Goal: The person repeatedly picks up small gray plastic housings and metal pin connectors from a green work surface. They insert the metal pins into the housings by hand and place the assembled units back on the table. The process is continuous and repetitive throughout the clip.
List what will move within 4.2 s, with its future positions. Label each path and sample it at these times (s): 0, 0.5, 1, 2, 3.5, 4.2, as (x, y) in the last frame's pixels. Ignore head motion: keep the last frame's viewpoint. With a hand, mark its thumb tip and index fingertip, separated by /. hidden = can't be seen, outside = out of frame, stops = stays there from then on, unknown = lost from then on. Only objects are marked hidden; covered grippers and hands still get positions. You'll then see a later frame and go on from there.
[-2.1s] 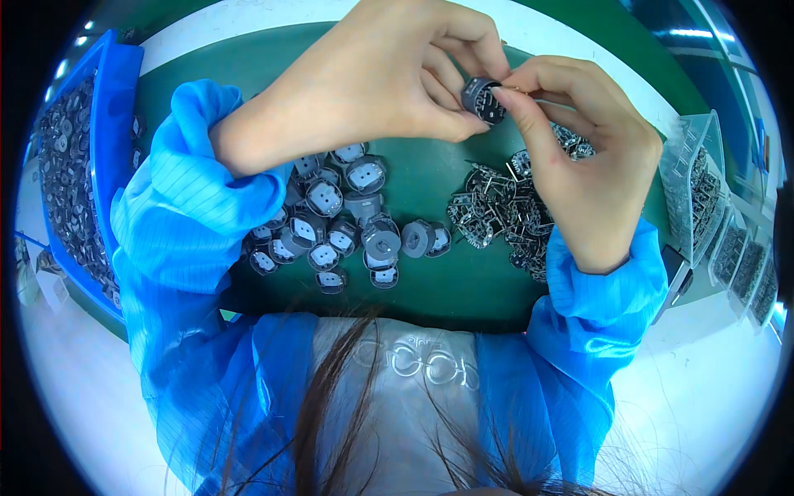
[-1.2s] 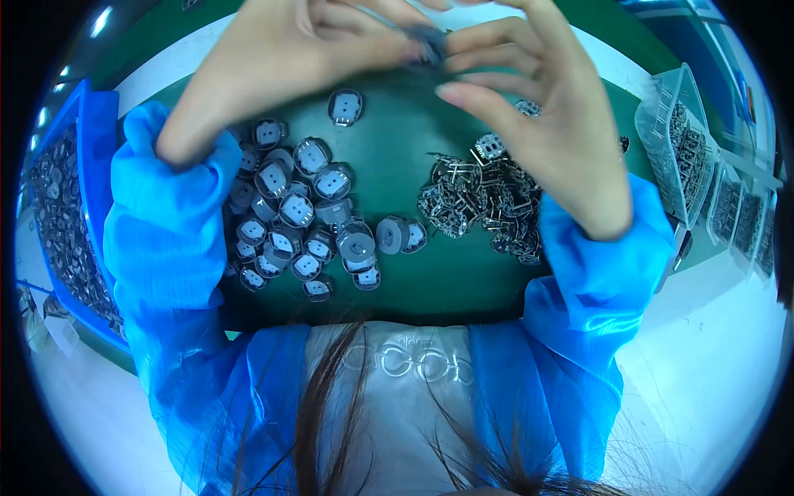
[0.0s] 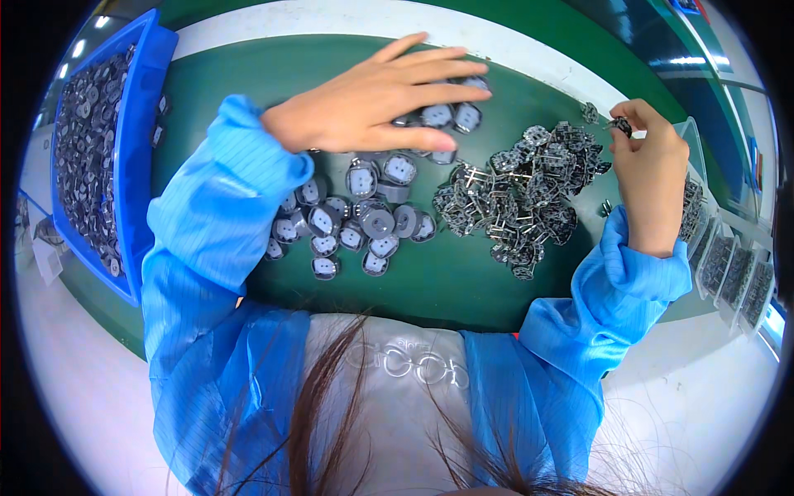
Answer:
gray plastic housing: (475, 88) (528, 107) (537, 114) (568, 53) outside outside
metal pin connector: (622, 126) (607, 107) (608, 66) (584, 50) outside outside
gray plastic housing: hidden hidden hidden (493, 80) (493, 80) (529, 71)
metal pin connector: (589, 113) (589, 113) (589, 113) (589, 113) (588, 118) (539, 78)
gray plastic housing: (466, 117) (507, 132) stops
gray plastic housing: (440, 149) (480, 144) stops
left hand: (443, 157)/(485, 92) (517, 119)/(538, 102) (519, 133)/(551, 119) (567, 91)/(563, 54) outside (507, 88)/(533, 64)
right hand: (620, 128)/(618, 112) (584, 112)/(586, 98) (602, 70)/(601, 66) (587, 64)/(591, 53) (586, 115)/(593, 106) (542, 65)/(550, 58)

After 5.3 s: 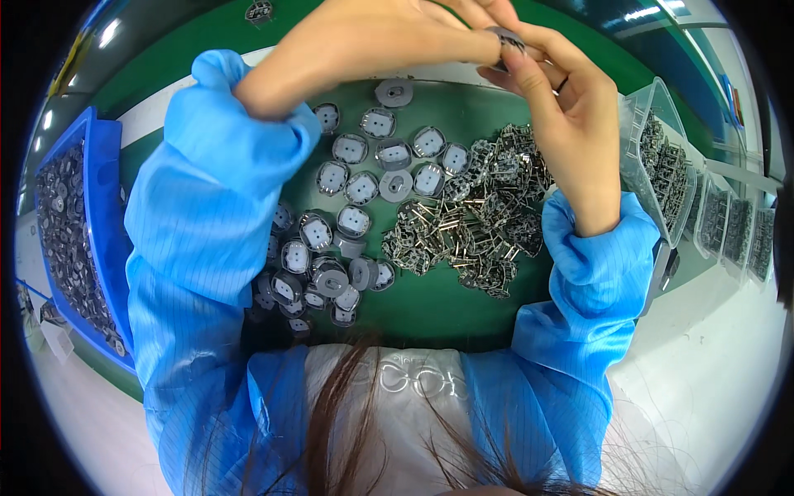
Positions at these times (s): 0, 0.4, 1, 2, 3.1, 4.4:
gray plastic housing: (505, 41) hidden hidden (249, 16) stops
metal pin connector: (507, 50) hidden hidden (249, 15) stops
gray plastic housing: (395, 92) (395, 92) (441, 56) (449, 46) (514, 47) (507, 65)
metal pin connector: hidden hidden (517, 114) (601, 43) (526, 55) (520, 68)
left hand: (475, 48)/(483, 29) outside (427, 88)/(436, 59) (432, 75)/(460, 35) (481, 64)/(537, 25) (492, 103)/(509, 56)
right hand: (499, 52)/(492, 24) (524, 126)/(538, 112) (523, 91)/(530, 76) (607, 43)/(595, 36) (543, 62)/(538, 43) (541, 62)/(540, 42)

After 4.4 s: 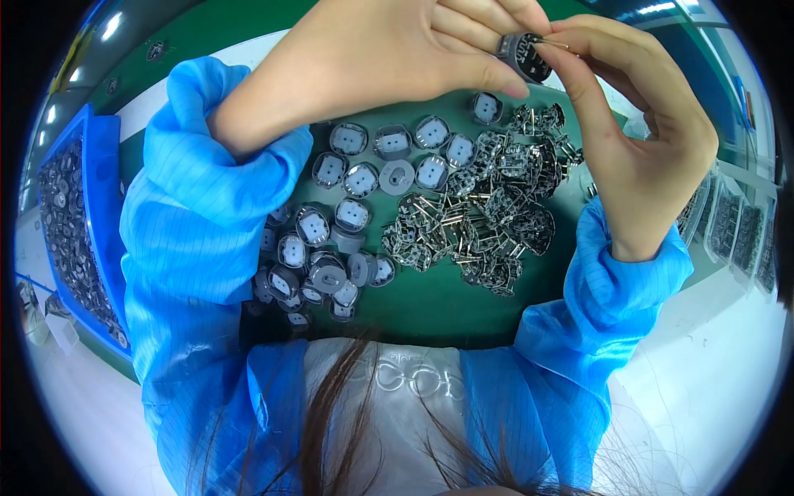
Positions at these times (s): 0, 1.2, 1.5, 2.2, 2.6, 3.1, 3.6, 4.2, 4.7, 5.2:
gray plastic housing: (519, 55) (509, 32) (513, 45) hidden hidden hidden hidden (200, 32) stops
metal pin connector: (533, 58) (515, 36) (524, 58) hidden hidden hidden hidden (200, 31) stops
gray plastic housing: (485, 108) (485, 108) (485, 108) (485, 108) (479, 83) (513, 70) (512, 84) (519, 73) (513, 69) hidden
metal pin connector: hidden hidden hidden (529, 103) (531, 95) (532, 87) (538, 83) (528, 69) (519, 79) hidden
left hand: (502, 94)/(522, 45) (496, 58)/(509, 22) (488, 68)/(523, 47) (479, 110)/(488, 69) (468, 109)/(497, 66) (518, 118)/(514, 80) (521, 130)/(529, 91) (525, 139)/(535, 91) (496, 113)/(509, 84) outside
right hand: (556, 53)/(555, 31) (497, 57)/outside (511, 79)/(492, 21) (515, 126)/(530, 102) (529, 107)/(533, 100) (531, 93)/(526, 74) (549, 124)/(547, 94) (541, 97)/(546, 80) (508, 103)/(505, 50) (533, 132)/(530, 90)

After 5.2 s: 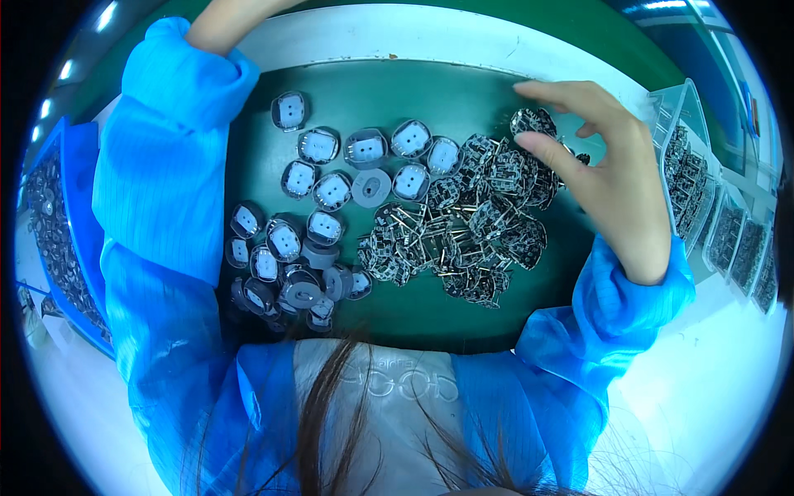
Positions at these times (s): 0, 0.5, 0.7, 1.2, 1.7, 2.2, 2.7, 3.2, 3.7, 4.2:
gray plastic housing: (411, 139) (405, 136) (403, 111) (423, 50) (473, 98) (478, 100) (490, 73) hidden hidden hidden
metal pin connector: (531, 124) (525, 110) (487, 65) (473, 82) (490, 96) (491, 104) (500, 86) hidden hidden hidden
gray plastic housing: (444, 155) (444, 155) (444, 155) (444, 155) (444, 155) (444, 155) (444, 155) (444, 155) (442, 152) (438, 116)
metal pin connector: hidden hidden hidden hidden hidden hidden hidden (533, 117) (542, 100) (533, 104)
left hand: outside (401, 155)/(426, 111) (382, 132)/(420, 97) (406, 84)/(427, 46) (458, 129)/(472, 94) (468, 135)/(483, 100) (474, 111)/(494, 72) outside (429, 173)/(471, 147) (424, 130)/(486, 76)
right hand: (524, 132)/(523, 84) (514, 109)/(526, 95) (489, 98)/(492, 80) (481, 93)/(503, 86) (501, 86)/(511, 63) (510, 90)/(517, 70) (503, 100)/(506, 14) (552, 114)/(555, 81) (539, 99)/(532, 88) (530, 107)/(513, 74)

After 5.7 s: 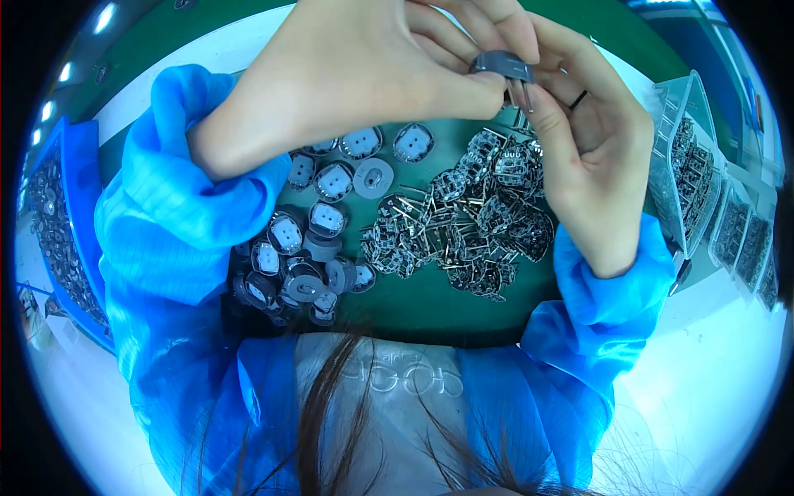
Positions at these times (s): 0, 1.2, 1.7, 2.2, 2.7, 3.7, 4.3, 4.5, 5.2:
gray plastic housing: (500, 66) (518, 57) (527, 65) (489, 80) (493, 78) (503, 75) (504, 62) (520, 65) (504, 25)
metal pin connector: (511, 82) (535, 63) (514, 55) (475, 58) (461, 38) (482, 51) (489, 48) (503, 52) (497, 23)
left hand: (486, 102)/(502, 59) (512, 98)/(524, 37) (527, 107)/(546, 61) (497, 137)/(513, 93) (499, 128)/(523, 98) (490, 122)/(521, 86) (512, 99)/(502, 59) (513, 107)/(499, 71) (499, 57)/(501, 9)
right hand: (513, 94)/(500, 28) (557, 65)/(568, 33) (503, 95)/(551, 9) (492, 107)/(490, 41) (488, 117)/(506, 44) (493, 108)/(520, 29) (484, 92)/(503, 32) (495, 99)/(505, 29) (478, 81)/outside

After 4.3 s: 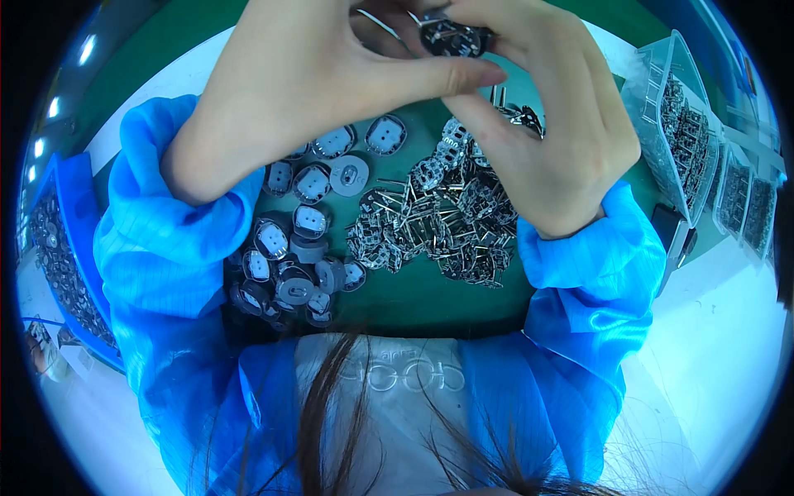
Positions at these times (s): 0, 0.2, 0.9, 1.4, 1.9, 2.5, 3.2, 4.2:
gray plastic housing: (454, 40) (472, 40) (450, 3) (517, 153) (543, 109) (573, 126) (484, 85) (400, 59)
metal pin connector: (440, 30) (456, 30) (445, 2) (479, 94) (503, 78) hidden hidden hidden
left hand: (470, 77)/(458, 39) (473, 85)/(458, 52) (452, 37)/outside (490, 78)/(467, 100) (478, 103)/(474, 72) (487, 111)/(500, 75) (464, 136)/(474, 50) (397, 91)/(406, 49)
right hand: (447, 75)/(449, 10) (460, 81)/(451, 6) (441, 66)/outside (454, 195)/(539, 51) (429, 160)/(527, 72) (522, 82)/(543, 92) (501, 16)/(453, 58) (438, 103)/(436, 79)

